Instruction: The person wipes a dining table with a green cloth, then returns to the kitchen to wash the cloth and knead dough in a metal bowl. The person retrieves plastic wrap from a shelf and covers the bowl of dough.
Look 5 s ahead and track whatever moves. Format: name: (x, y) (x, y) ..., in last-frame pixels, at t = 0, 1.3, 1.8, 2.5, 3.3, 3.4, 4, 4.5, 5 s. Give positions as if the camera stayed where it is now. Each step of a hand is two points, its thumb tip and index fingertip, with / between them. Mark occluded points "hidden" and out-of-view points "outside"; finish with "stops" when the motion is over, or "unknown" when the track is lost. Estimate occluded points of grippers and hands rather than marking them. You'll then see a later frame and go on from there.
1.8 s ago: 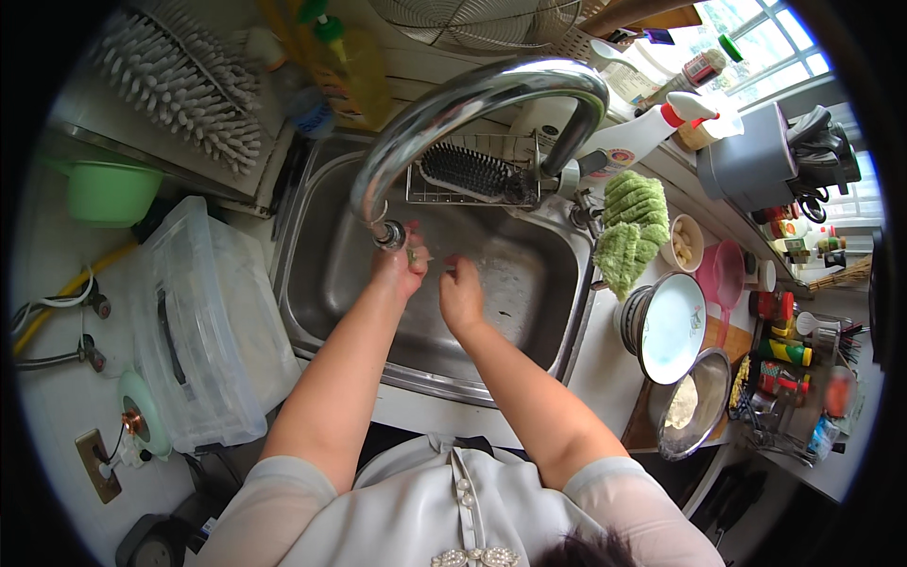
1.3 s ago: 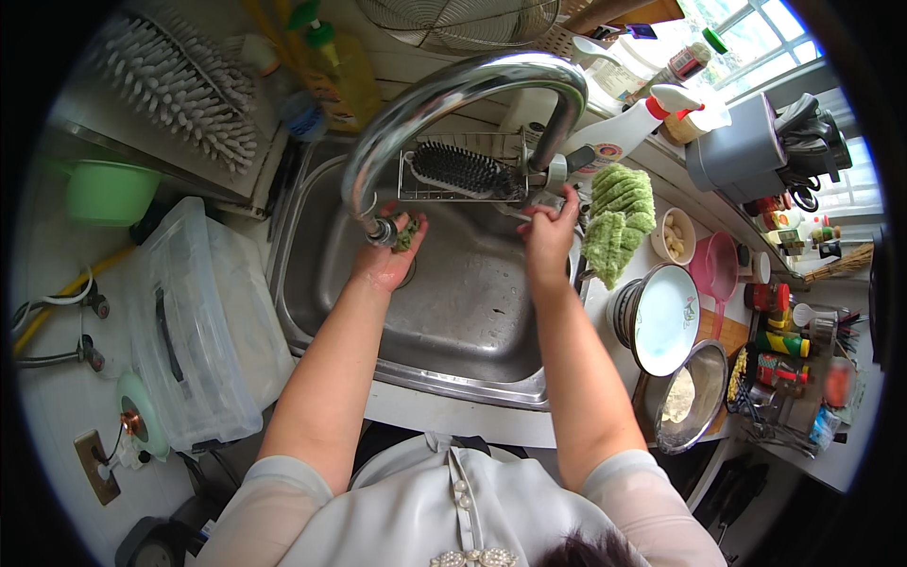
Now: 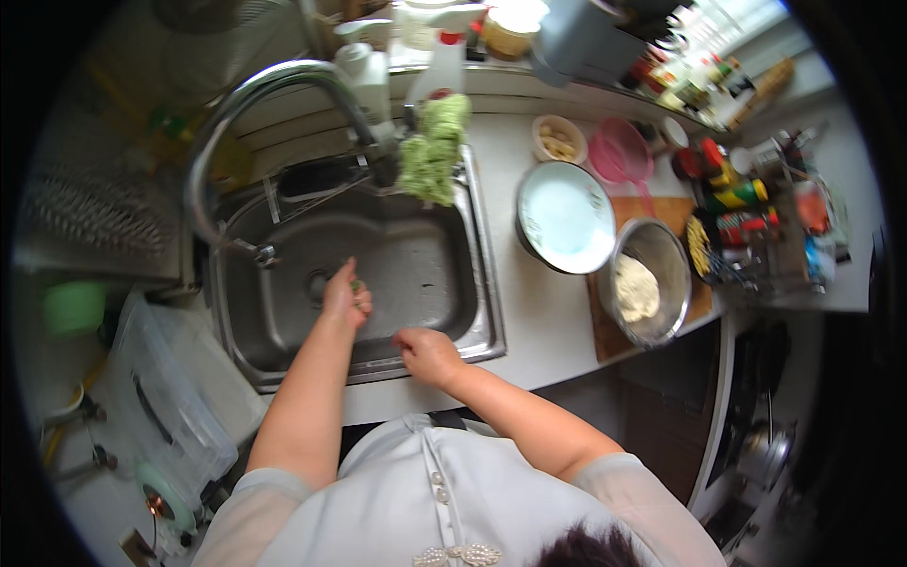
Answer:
small green cloth: (356, 288) hidden (381, 310) (305, 401) (343, 314) (360, 399) outside outside outside
left hand: (350, 253)/(350, 279) (322, 248)/(322, 282) (381, 325)/(362, 292) (384, 500)/(381, 491) (434, 527)/(431, 521) (444, 546)/(440, 542) outside outside outside
right hand: (406, 348)/(397, 342) (453, 297)/(441, 293) (398, 338)/(378, 304) (326, 386)/(320, 393) (329, 308)/(323, 302) (352, 409)/(346, 400) outside outside outside

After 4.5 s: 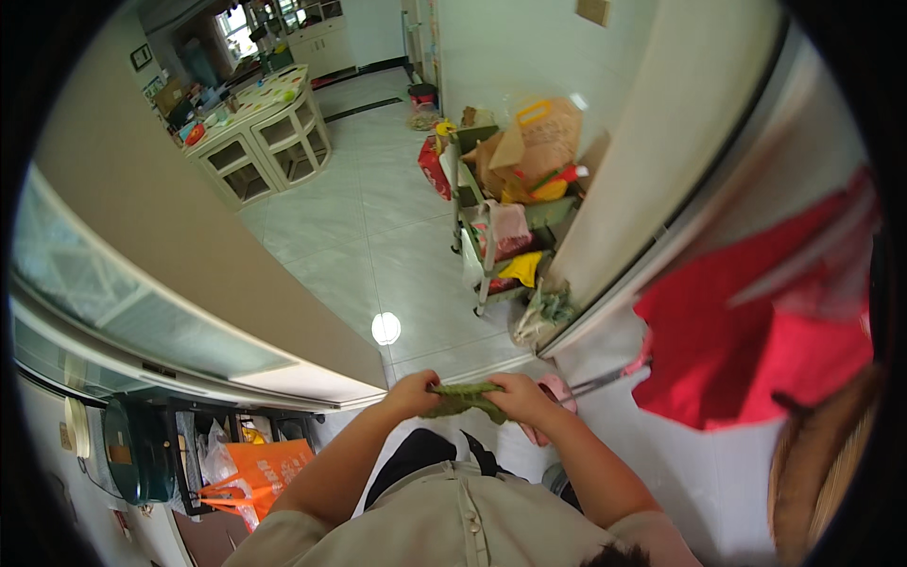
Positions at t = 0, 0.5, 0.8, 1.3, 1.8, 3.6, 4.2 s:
small green cloth: (465, 400) (362, 196) (376, 129) (329, 89) (334, 80) (283, 92) (277, 94)
left hand: (439, 399)/(434, 388) (368, 187)/(379, 190) (372, 125)/(373, 120) (323, 89)/(324, 79) (312, 77)/(316, 74) (286, 91)/(288, 90) (281, 91)/(282, 90)
right hand: (486, 394)/(486, 393) (356, 196)/(373, 210) (374, 126)/(363, 127) (328, 90)/(318, 91) (337, 76)/(330, 78) (286, 91)/(283, 93) (279, 94)/(277, 96)

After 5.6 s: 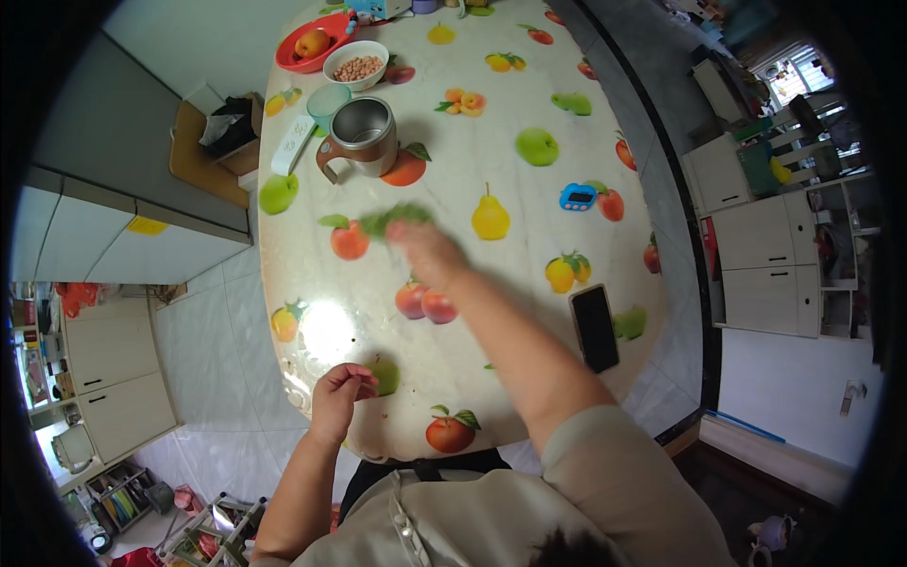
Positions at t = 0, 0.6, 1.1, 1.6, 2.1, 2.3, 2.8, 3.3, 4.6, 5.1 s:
small green cloth: (393, 221) (398, 334) (399, 320) (412, 260) (497, 243) (496, 235) (495, 234) (496, 234) (563, 208) (573, 123)
black smartphone: (594, 329) (594, 329) (589, 312) (665, 204) (568, 63) (553, 40) stops
blue digital timer: (577, 197) (577, 197) (577, 197) (577, 197) (577, 197) (577, 197) (580, 199) (574, 195) (519, 41) (519, 41)
left hand: (359, 378)/(369, 373) (388, 373)/(398, 368) (410, 342)/(389, 312) (448, 278)/(417, 257) (520, 265)/(494, 242) (517, 256)/(491, 232) (513, 253)/(489, 228) (513, 256)/(490, 230) (552, 205)/(534, 195) (558, 317)/(565, 307)
right hand: (403, 238)/(396, 233) (466, 348)/(468, 322) (578, 350)/(613, 324) (662, 214)/(657, 218) (573, 82)/(586, 74) (559, 59)/(569, 50) (593, 210)/(575, 204) (572, 197)/(559, 192) (572, 233)/(556, 193) (576, 143)/(566, 119)

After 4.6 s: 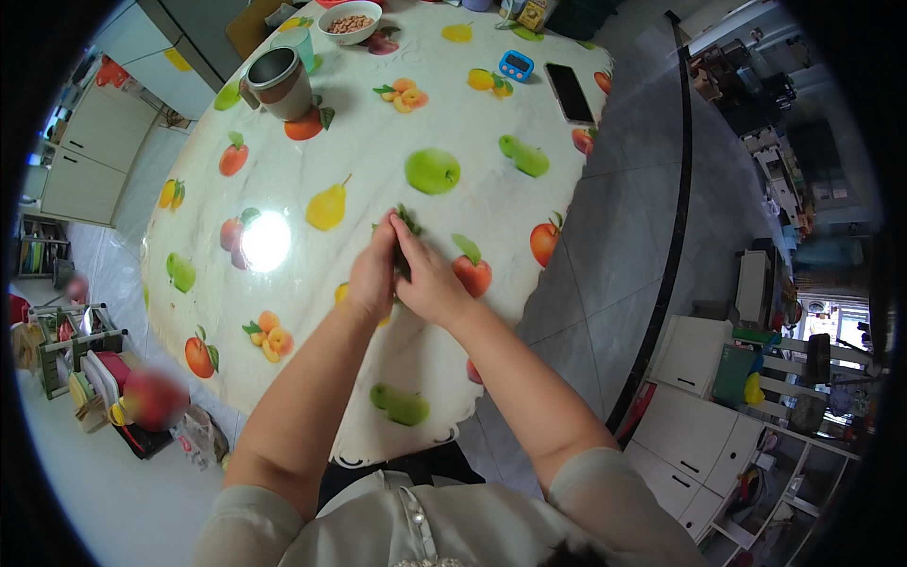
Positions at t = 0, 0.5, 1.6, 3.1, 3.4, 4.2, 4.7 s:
small green cloth: (402, 238) (514, 175) (252, 228) (162, 325) (182, 277) (214, 295) (204, 270)
left hand: (389, 227)/(398, 213) (328, 335)/(343, 332) (212, 417)/(220, 413) (181, 333)/(193, 340) (189, 336)/(201, 349) (204, 348)/(217, 370) (205, 346)/(217, 372)
right hand: (397, 269)/(401, 219) (501, 196)/(510, 167) (238, 259)/(262, 221) (179, 331)/(164, 333) (200, 279)/(179, 271) (228, 304)/(214, 283) (218, 276)/(202, 268)

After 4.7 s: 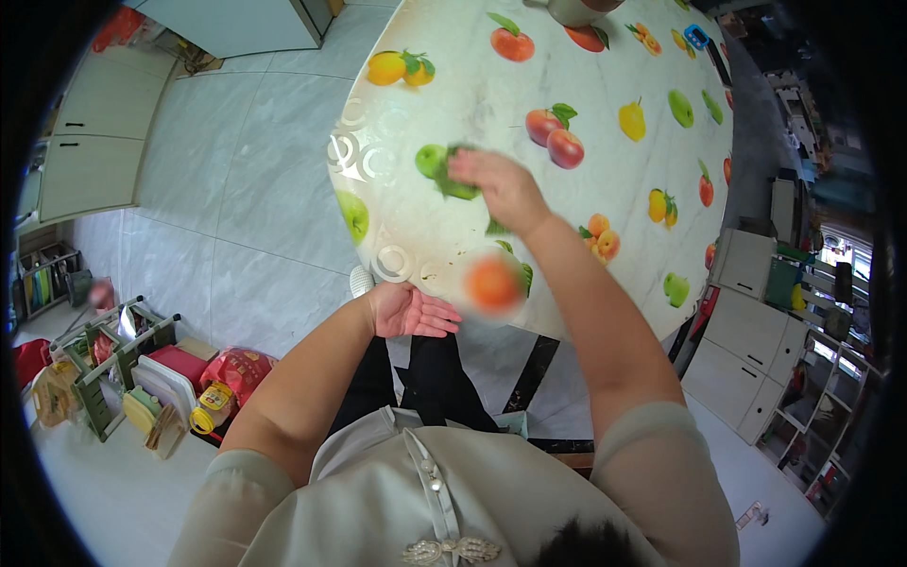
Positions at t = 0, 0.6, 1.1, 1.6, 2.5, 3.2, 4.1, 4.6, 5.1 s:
small green cloth: (461, 173) (457, 291) (409, 254) (589, 284) (641, 183) (491, 32) (261, 100) (115, 242) (64, 308)
left hand: (428, 278)/(455, 307) (429, 269)/(446, 287) (393, 258)/(414, 277) (417, 301)/(396, 317) (431, 208)/(452, 227) (309, 77)/(333, 72) (268, 111)/(271, 111) (131, 227)/(135, 218) (71, 297)/(68, 289)
right hand: (486, 179)/(455, 170) (482, 300)/(467, 280) (407, 278)/(405, 256) (602, 296)/(617, 268) (634, 181)/(643, 168) (493, 41)/(492, 23) (274, 83)/(269, 76) (103, 249)/(91, 243) (59, 320)/(54, 322)

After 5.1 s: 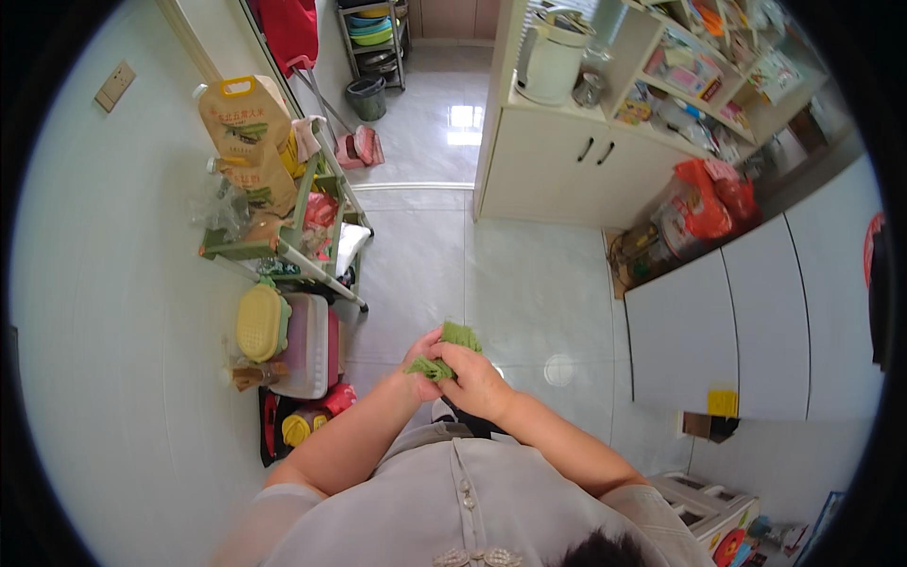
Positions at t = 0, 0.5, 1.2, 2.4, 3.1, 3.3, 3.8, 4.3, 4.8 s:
small green cloth: (448, 352) (428, 138) (434, 43) outside outside outside outside outside outside
left hand: (448, 330)/(466, 337) (387, 181)/(390, 190) (345, 78)/(346, 75) (378, 46)/(376, 45) outside outside outside outside outside
right hand: (443, 377)/(435, 357) (428, 133)/(424, 127) (439, 35)/(440, 36) outside outside outside outside outside outside

